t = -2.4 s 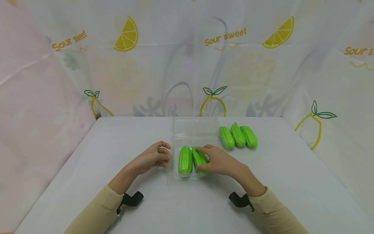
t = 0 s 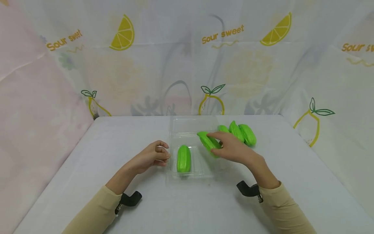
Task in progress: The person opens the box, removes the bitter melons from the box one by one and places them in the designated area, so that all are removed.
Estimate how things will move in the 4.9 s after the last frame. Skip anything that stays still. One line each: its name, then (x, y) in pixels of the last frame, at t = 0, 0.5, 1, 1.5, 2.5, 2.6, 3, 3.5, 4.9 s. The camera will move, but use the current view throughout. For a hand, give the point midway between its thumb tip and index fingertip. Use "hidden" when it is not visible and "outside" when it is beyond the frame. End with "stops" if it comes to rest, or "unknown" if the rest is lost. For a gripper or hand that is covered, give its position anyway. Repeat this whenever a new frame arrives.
green bitter melon: (210, 144) (216, 139) (224, 132) (232, 128) (249, 123) (250, 122) (256, 122) (259, 124) (257, 134)
right hand: (206, 143) (212, 138) (222, 132) (230, 127) (249, 121) (251, 121) (257, 120) (260, 123) (258, 132)

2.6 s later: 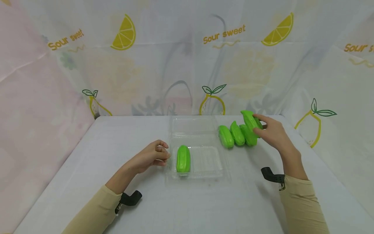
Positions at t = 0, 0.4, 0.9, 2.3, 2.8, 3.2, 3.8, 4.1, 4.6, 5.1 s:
green bitter melon: (251, 123) (257, 123) (260, 125) (258, 134) stops
right hand: (252, 121) (258, 121) (261, 123) (259, 132) (259, 133) (259, 132) (258, 130) (257, 127) (251, 123) (243, 123)

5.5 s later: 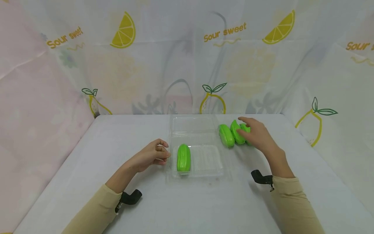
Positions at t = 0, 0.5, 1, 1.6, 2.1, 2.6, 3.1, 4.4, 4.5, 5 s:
right hand: (236, 124) (223, 128) (210, 134) (201, 140) (194, 143) (184, 151) (175, 158) (175, 159) (176, 159) (180, 158)

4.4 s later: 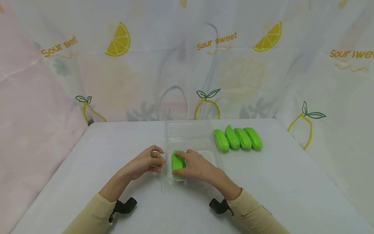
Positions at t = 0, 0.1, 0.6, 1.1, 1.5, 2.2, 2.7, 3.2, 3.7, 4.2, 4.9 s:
green bitter melon: (178, 164) (179, 163) (181, 162) (182, 161) (183, 160) (184, 157) (189, 152) (191, 149) (195, 145) (201, 141) (210, 134)
right hand: (170, 165) (172, 164) (175, 163) (178, 163) (179, 162) (181, 158) (186, 153) (189, 150) (193, 146) (199, 141) (208, 134)

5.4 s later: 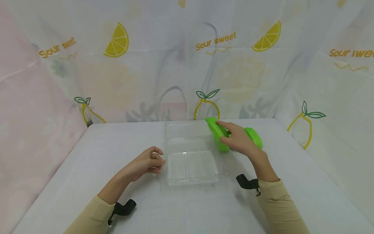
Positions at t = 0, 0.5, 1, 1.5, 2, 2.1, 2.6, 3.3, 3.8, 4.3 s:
green bitter melon: (217, 130) (226, 125) (233, 124) (239, 125) (247, 125) (248, 125) (255, 125) (264, 126) (266, 131) (266, 135)
right hand: (216, 130) (226, 125) (233, 124) (239, 124) (247, 124) (248, 124) (255, 124) (264, 126) (267, 130) (267, 135)

